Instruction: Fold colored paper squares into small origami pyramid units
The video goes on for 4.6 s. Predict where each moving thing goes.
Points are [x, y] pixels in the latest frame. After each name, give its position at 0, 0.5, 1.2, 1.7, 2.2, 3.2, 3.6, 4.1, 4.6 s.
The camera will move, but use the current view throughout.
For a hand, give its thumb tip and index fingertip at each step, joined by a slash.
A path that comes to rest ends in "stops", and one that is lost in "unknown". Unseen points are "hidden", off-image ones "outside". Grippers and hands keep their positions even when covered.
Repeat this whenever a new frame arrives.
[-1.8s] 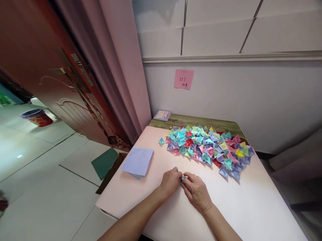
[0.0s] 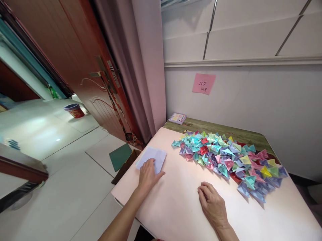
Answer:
lavender paper square: [152, 159] [152, 159] [152, 160] [152, 158] [152, 158] [187, 180] [187, 177] [186, 177] [191, 172]
left hand: [161, 170]/[155, 162] [159, 169]/[158, 166] [157, 175]/[156, 173] [153, 169]/[154, 171] [150, 164]/[150, 167] [174, 179]/[174, 173] [186, 195]/[189, 186] [183, 195]/[188, 189] [194, 176]/[194, 179]
right hand: [201, 190]/[199, 189] [201, 190]/[199, 190] [202, 190]/[199, 190] [202, 190]/[199, 190] [202, 190]/[199, 190] [199, 187]/[200, 190] [198, 181]/[201, 172] [194, 180]/[198, 183] [202, 184]/[203, 176]

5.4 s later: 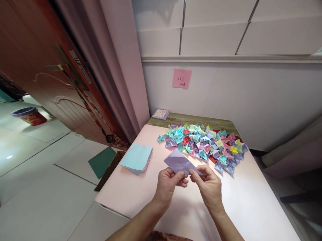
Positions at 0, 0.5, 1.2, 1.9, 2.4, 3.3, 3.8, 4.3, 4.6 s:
lavender paper square: [181, 164] [181, 165] [189, 173] [189, 173] [188, 177] [190, 181] [189, 179] [190, 183] [190, 184]
left hand: [186, 172]/[185, 173] [181, 170]/[180, 172] [187, 175]/[187, 176] [185, 172]/[185, 177] [186, 173]/[188, 177] [189, 173]/[187, 174] [189, 175]/[188, 170] stops
right hand: [191, 171]/[195, 170] [185, 180]/[186, 182] [195, 167]/[196, 170] [200, 165]/[196, 166] [198, 165]/[194, 166] [195, 168]/[193, 161] [193, 171]/[191, 177] stops

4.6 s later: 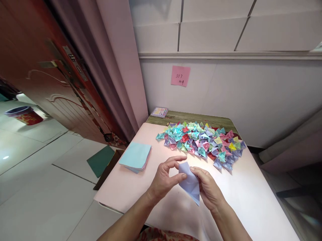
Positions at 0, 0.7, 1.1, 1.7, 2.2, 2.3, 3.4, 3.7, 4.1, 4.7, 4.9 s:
lavender paper square: [189, 181] [180, 163] [188, 171] [188, 172] [187, 170] [188, 170] [191, 176] [191, 178] [192, 173] [186, 177] [188, 185]
left hand: [187, 175]/[183, 175] [175, 161]/[173, 158] [185, 174]/[183, 168] [180, 173]/[181, 168] [182, 172]/[185, 171] [185, 175]/[187, 171] [185, 177]/[184, 178] [179, 170]/[177, 174] [168, 161]/[167, 163] [181, 176]/[184, 177] [183, 179]/[186, 182]
right hand: [190, 167]/[190, 173] [190, 178]/[195, 163] [196, 170]/[200, 162] [195, 172]/[195, 166] [189, 171]/[193, 170] [190, 171]/[194, 170] [186, 176]/[188, 182] [186, 177]/[190, 185] [188, 174]/[191, 181] [209, 169]/[192, 168] [193, 173]/[187, 175]

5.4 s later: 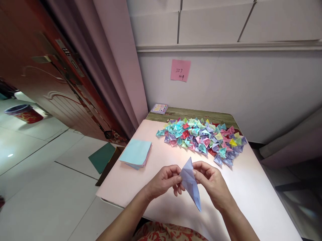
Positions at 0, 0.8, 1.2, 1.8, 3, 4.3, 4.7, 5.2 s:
lavender paper square: [190, 182] [192, 179] [177, 159] [184, 170] [186, 168] [184, 167] stops
left hand: [184, 178]/[183, 180] [183, 183]/[187, 182] [180, 168]/[182, 173] [180, 166]/[181, 174] [181, 166]/[186, 169] [187, 172]/[188, 167] [189, 175]/[189, 171] [185, 171]/[179, 163]
right hand: [192, 170]/[190, 170] [182, 180]/[186, 162] [200, 163]/[192, 159] [187, 170]/[188, 176] [189, 172]/[190, 165] [192, 172]/[189, 169] [187, 172]/[185, 163] [189, 169]/[185, 171]

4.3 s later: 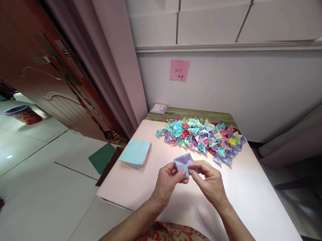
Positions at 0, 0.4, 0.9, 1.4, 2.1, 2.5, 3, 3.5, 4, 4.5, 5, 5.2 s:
lavender paper square: [184, 165] [184, 167] [183, 166] [183, 176] [183, 170] [182, 168] [186, 172] [188, 177] [189, 182] stops
left hand: [186, 170]/[187, 166] [188, 173]/[188, 169] [185, 169]/[179, 161] [184, 170]/[184, 175] [186, 171]/[182, 177] [184, 169]/[182, 174] [184, 169]/[186, 171] [186, 173]/[184, 172] [186, 177]/[186, 176] stops
right hand: [191, 170]/[189, 168] [187, 171]/[184, 161] [188, 167]/[184, 169] [184, 173]/[185, 176] [187, 170]/[187, 173] [187, 171]/[189, 177] [191, 167]/[189, 175] [191, 169]/[187, 176] [192, 170]/[188, 178] [190, 171]/[187, 179] [191, 173]/[190, 178] [193, 172]/[190, 177]

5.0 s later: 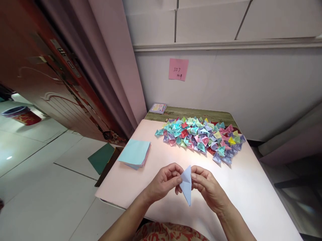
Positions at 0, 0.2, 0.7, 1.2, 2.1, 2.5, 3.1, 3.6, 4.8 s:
lavender paper square: [187, 183] [187, 184] [188, 185] [187, 185] [186, 182] [188, 180] [193, 184] [182, 169] [176, 192]
left hand: [184, 179]/[184, 177] [184, 180]/[185, 178] [185, 181]/[186, 180] [185, 181]/[186, 181] [184, 180]/[187, 182] [189, 190]/[191, 181] [187, 188]/[190, 180] [180, 177]/[182, 180] [175, 187]/[175, 195]
right hand: [190, 173]/[189, 179] [192, 173]/[189, 178] [192, 174]/[190, 179] [191, 175]/[189, 178] [183, 182]/[184, 187] [187, 184]/[186, 183] [188, 187]/[188, 184] [196, 177]/[189, 166] [177, 182]/[178, 189]

